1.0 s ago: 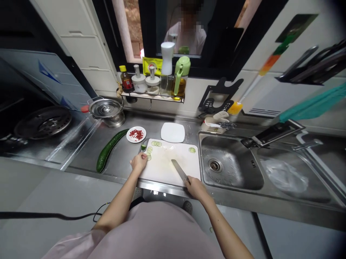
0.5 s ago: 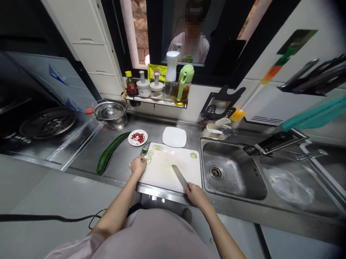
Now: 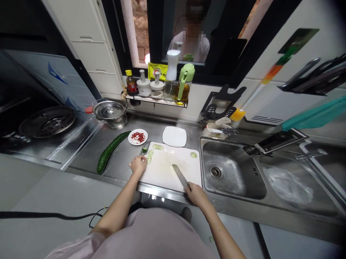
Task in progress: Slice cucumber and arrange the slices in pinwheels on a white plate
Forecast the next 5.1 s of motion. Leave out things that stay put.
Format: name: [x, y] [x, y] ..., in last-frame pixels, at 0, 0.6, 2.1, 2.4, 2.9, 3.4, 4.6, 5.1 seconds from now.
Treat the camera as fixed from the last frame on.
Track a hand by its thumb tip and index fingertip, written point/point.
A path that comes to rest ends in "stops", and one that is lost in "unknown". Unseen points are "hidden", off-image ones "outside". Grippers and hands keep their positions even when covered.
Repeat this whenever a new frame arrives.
kitchen knife: [183, 179] [183, 177] [183, 175] [181, 175] [178, 177] [175, 179] [173, 178] [172, 175]
cucumber slice: [159, 147] [159, 148] [165, 151] [167, 163] [164, 165] stops
left hand: [145, 159]/[145, 159] [158, 149]/[158, 147] [162, 150]/[163, 148] [164, 162]/[165, 159] [162, 164]/[164, 162] stops
right hand: [186, 187]/[187, 189] [187, 185]/[187, 188] [188, 184]/[187, 186] [186, 184]/[186, 186] [183, 186]/[183, 188] [181, 187]/[180, 189] [180, 186]/[178, 186] [179, 184]/[177, 184]

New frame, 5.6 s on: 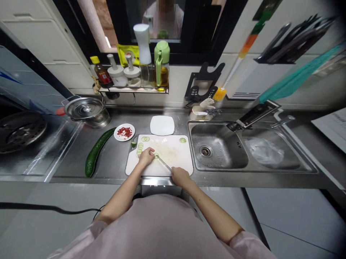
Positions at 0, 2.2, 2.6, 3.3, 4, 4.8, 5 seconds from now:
cucumber slice: [157, 156] hidden [139, 157] hidden hidden hidden [137, 158]
cucumber slice: hidden [147, 139] [147, 139] [147, 139] [147, 138] [154, 147] [158, 154]

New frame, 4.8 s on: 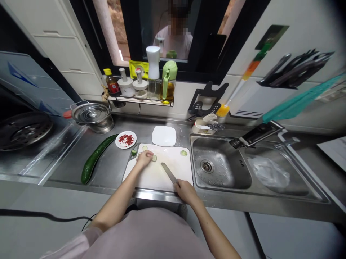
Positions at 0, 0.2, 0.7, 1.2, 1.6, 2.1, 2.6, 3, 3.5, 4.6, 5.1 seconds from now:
cucumber slice: [154, 158] [158, 166] [156, 168] [156, 168] [156, 168] [156, 168] [156, 167] [157, 167] [157, 168] [157, 167] [145, 170]
left hand: [152, 157]/[152, 154] [155, 164]/[156, 161] [152, 166]/[154, 163] [152, 165]/[155, 164] [152, 165]/[155, 164] [152, 165]/[155, 165] [152, 165]/[155, 164] [152, 165]/[155, 165] [152, 165]/[155, 165] [154, 167]/[155, 165] [143, 169]/[144, 168]

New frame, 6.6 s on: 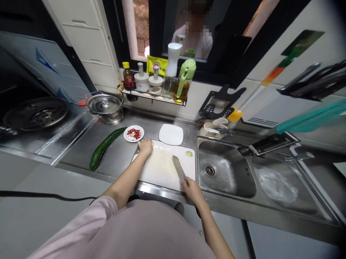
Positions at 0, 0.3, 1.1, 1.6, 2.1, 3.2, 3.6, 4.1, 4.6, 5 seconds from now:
kitchen knife: [180, 170] [181, 171] [178, 173] [177, 176] [174, 178] stops
cucumber slice: [152, 143] [151, 146] [162, 164] stops
left hand: [151, 144]/[151, 142] [151, 143]/[152, 143] [162, 161]/[165, 164] [161, 161]/[162, 158] [162, 167]/[163, 162] [161, 167]/[162, 162] stops
right hand: [183, 180]/[183, 182] [184, 181]/[184, 183] [180, 181]/[180, 184] [181, 183]/[182, 185] [178, 186]/[179, 188] [179, 187]/[178, 189] [178, 188]/[176, 189] [176, 186]/[175, 186] [176, 186]/[174, 186] [178, 188]/[176, 188]

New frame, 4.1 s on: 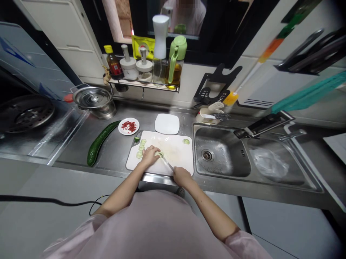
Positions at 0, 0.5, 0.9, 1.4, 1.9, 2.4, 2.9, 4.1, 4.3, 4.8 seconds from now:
kitchen knife: [170, 165] [170, 166] [170, 168] [171, 167] [172, 169] [178, 166] [188, 160] [185, 156] [185, 156] [189, 155]
cucumber slice: [161, 154] [161, 154] [161, 155] [160, 154] [160, 155] [162, 155] [162, 158] [139, 158] [138, 158] hidden
left hand: [159, 155]/[160, 152] [159, 155]/[160, 152] [157, 155]/[160, 152] [158, 155]/[160, 152] [158, 155]/[160, 152] [159, 156]/[160, 153] [158, 156]/[161, 155] [135, 158]/[136, 156] [134, 158]/[136, 156] [148, 141]/[148, 138]
right hand: [175, 173]/[174, 173] [175, 173]/[173, 173] [177, 175]/[175, 175] [176, 175]/[175, 175] [178, 177]/[177, 177] [182, 173]/[182, 173] [186, 157]/[186, 157] [186, 156]/[192, 154] [186, 157]/[192, 154] [186, 151]/[192, 146]

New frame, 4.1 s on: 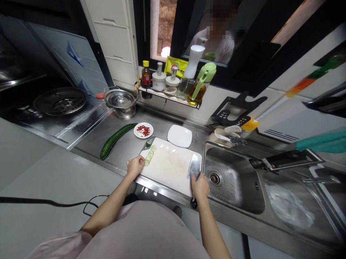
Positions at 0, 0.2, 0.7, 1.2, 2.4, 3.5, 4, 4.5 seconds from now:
square white plate: [180, 136] [180, 136] [180, 136] [181, 136] [175, 160] [172, 167] stops
left hand: [143, 162]/[144, 161] [142, 162]/[144, 160] [159, 149]/[159, 146] [169, 137]/[167, 134] [157, 158]/[159, 157] [151, 165]/[149, 159] [146, 164]/[145, 164] [146, 158]/[148, 156]
right hand: [194, 173]/[200, 172] [194, 174]/[200, 172] [195, 168]/[202, 164] [194, 145]/[197, 142] [189, 168]/[190, 167] [186, 175]/[185, 172] [190, 175]/[189, 170] [182, 169]/[180, 166]

